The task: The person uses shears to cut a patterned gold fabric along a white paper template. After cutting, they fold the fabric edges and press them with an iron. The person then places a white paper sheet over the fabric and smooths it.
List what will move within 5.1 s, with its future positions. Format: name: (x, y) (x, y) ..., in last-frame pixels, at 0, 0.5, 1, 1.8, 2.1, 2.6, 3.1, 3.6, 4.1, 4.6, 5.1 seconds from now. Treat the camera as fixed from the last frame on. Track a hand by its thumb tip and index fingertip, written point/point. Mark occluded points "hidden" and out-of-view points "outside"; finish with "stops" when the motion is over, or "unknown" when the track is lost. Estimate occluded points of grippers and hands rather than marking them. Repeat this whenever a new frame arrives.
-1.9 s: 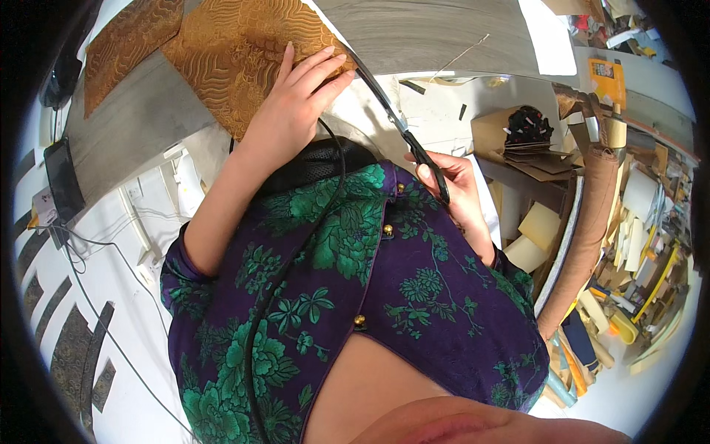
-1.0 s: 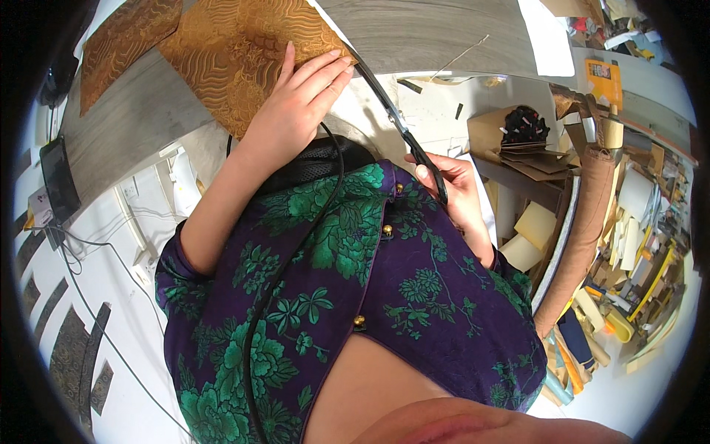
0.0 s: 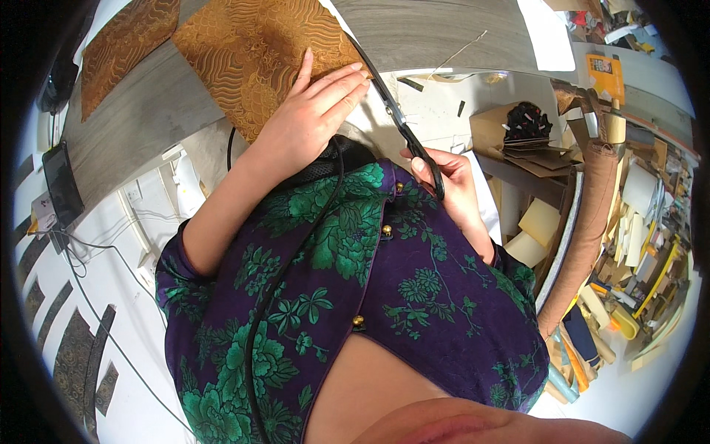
black shears: (398, 119) (397, 111) (397, 103) (406, 114) (413, 132) (411, 125) (402, 98) (430, 62) (544, 89) (510, 61) (493, 50)
small gold patterned fabric panel: (266, 60) (279, 61) (289, 63) (306, 69) (309, 70) (311, 70) (318, 76) (275, 38) (251, 2) (266, 21) hidden
thin white paper strip: (337, 20) (346, 16) (361, 28) (383, 50) (384, 54) (387, 64) (399, 74) (388, 65) (445, 73) hidden hidden
left hand: (330, 108)/(367, 84) (345, 123)/(376, 99) unknown
right hand: (413, 165)/(404, 153) (408, 155)/(399, 146) (410, 148)/(400, 140) (402, 140)/(389, 139) (403, 133)/(393, 146) (401, 133)/(393, 143) (408, 115)/(391, 117) (430, 104)/(417, 94) (513, 132)/(510, 113) (484, 109)/(486, 91) (469, 98)/(471, 82)

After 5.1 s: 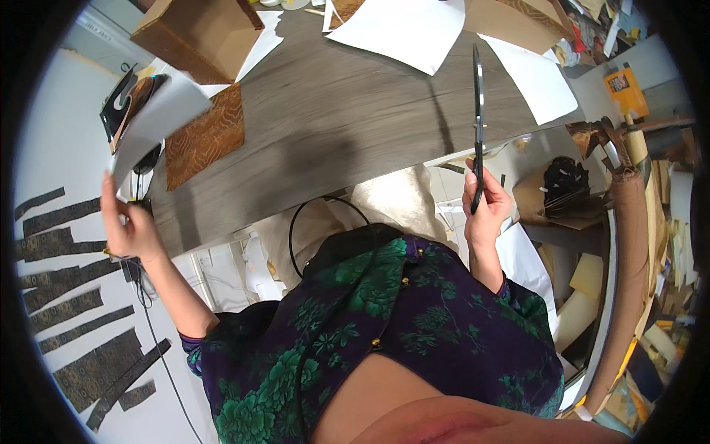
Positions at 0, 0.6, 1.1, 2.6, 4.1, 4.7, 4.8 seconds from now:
black shears: (479, 128) (481, 56) (547, 88) (482, 118) (428, 187) stops
small gold patterned fabric panel: (158, 120) (192, 156) stops
large gold fabric panel with white backing: (346, 9) (346, 9) (386, 10) (335, 57) (318, 134) stops
gold fabric piece with white border: hidden hidden (418, 32) (344, 95) hidden hidden hidden
white paper sheet: (402, 30) (402, 30) (473, 63) (517, 98) stops
left hand: (119, 205)/(108, 176) (276, 63)/(272, 58) (338, 17)/(321, 16) (304, 64)/(289, 53) (322, 162)/(287, 119) unknown
right hand: (468, 177)/(470, 162) (451, 82)/(473, 89) (522, 106)/(535, 106) (464, 151)/(475, 153) (434, 242)/(433, 218) stops

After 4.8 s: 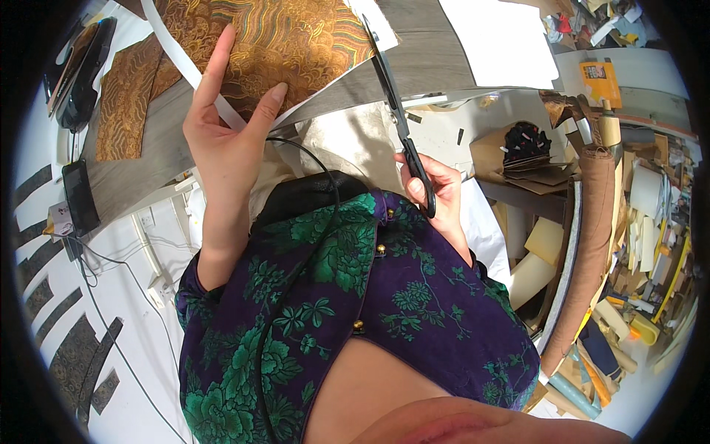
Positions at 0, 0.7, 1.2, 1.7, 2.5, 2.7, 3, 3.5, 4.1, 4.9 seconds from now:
black shears: (399, 124) (403, 131) (414, 135) (414, 133) (422, 131) (420, 131) (432, 141) (438, 180) (438, 191) hidden
large gold fabric panel with white backing: (273, 45) (273, 47) (305, 48) (323, 40) (346, 36) (342, 33) (361, 46) (374, 53) (395, 67) (411, 90)
right hand: (404, 186)/(400, 156) (409, 193)/(405, 163) (420, 194)/(412, 168) (419, 194)/(411, 168) (423, 184)/(411, 161) (419, 184)/(409, 161) (426, 179)/(413, 154) (423, 172)/(415, 146) (422, 169)/(421, 141) (442, 162)/(432, 136)

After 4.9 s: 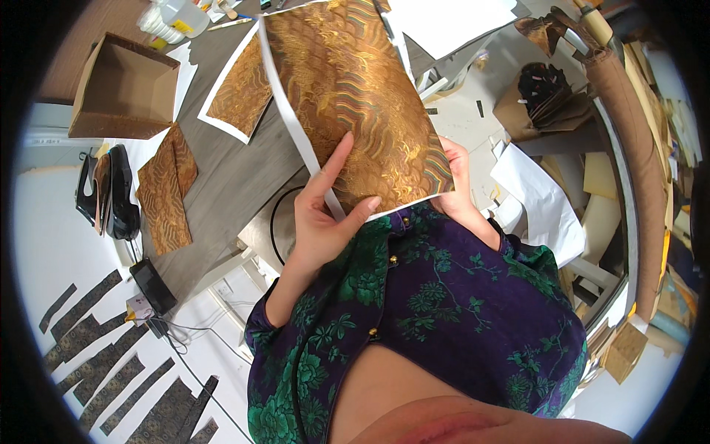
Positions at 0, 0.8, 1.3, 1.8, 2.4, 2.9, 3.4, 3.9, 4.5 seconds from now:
black shears: hidden (461, 39) (364, 41) (329, 114) (309, 135) (312, 132) (315, 135) (320, 138) (324, 134)
large gold fabric panel with white backing: (353, 107) (341, 124) (231, 127) (154, 172) (149, 189) stops
left hand: (377, 203)/(349, 138) (303, 219)/(301, 177) (305, 189)/(263, 146) (216, 125)/(157, 137) (215, 121)/(144, 153) (220, 119)/(145, 152) (222, 122)/(141, 158) (224, 122)/(143, 154) (234, 120)/(142, 158)
right hand: (422, 151)/(407, 131) (417, 41)/(440, 29) (305, 81)/(338, 69) (353, 172)/(347, 150) (340, 200)/(328, 170) (343, 198)/(330, 170) (347, 199)/(331, 171) (352, 204)/(335, 171) (353, 199)/(337, 169)

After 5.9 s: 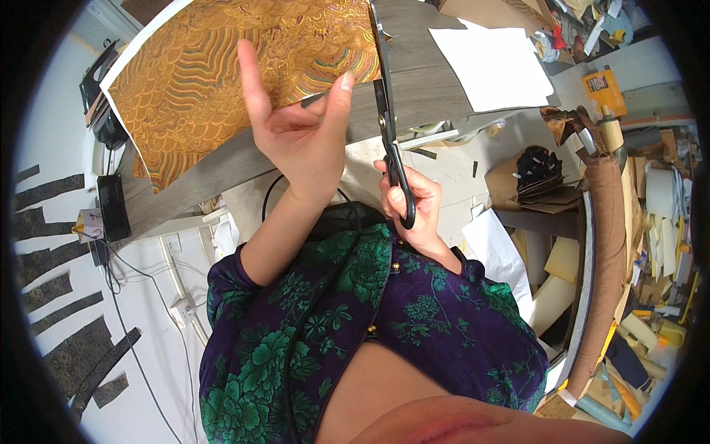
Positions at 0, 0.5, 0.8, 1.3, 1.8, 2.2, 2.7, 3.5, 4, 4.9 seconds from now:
black shears: (387, 124) (398, 121) (408, 121) (422, 126) (452, 119) (439, 146) (423, 148) stops
large gold fabric panel with white backing: (233, 73) (252, 70) (271, 66) (297, 68) (314, 66) (267, 52) (294, 76) (284, 72) (288, 60) (316, 57)
left hand: (347, 88)/(244, 53) (364, 98)/(272, 52) (379, 104)/(291, 49) (395, 123)/(324, 63) (388, 126)/(356, 75) (289, 84)/(276, 42) (286, 95)/(279, 46) (285, 91)/(278, 39) (296, 102)/(289, 50) (325, 120)/(322, 64)
right hand: (386, 193)/(380, 163) (393, 187)/(389, 158) (398, 184)/(395, 155) (416, 177)/(404, 153) (435, 179)/(429, 153) (440, 207)/(441, 179) (436, 208)/(426, 178) (438, 210)/(426, 184) (430, 209)/(420, 185) (428, 205)/(419, 182)

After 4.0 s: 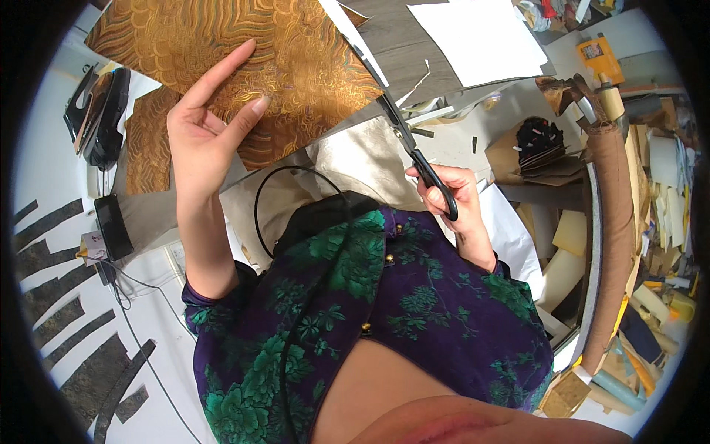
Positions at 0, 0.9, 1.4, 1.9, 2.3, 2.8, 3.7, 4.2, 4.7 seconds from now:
black shears: (402, 131) (407, 132) (418, 136) (423, 139) (422, 139) (421, 140) (425, 145) (428, 143) (423, 134)
large gold fabric panel with white backing: (250, 61) (277, 53) (303, 61) (317, 70) (310, 69) (310, 69) (315, 72) (327, 79) (337, 91)
left hand: (263, 102)/(250, 50) (296, 117)/(285, 59) (317, 130)/(313, 68) (325, 139)/(320, 76) (320, 139)/(316, 77) (319, 140)/(312, 75) (324, 142)/(320, 79) (335, 153)/(335, 94) (341, 161)/(350, 107)
right hand: (423, 195)/(410, 170) (420, 191)/(409, 168) (423, 190)/(413, 161) (435, 190)/(411, 161) (436, 193)/(410, 162) (432, 191)/(410, 163) (421, 186)/(411, 161) (423, 180)/(414, 151) (424, 173)/(414, 152)

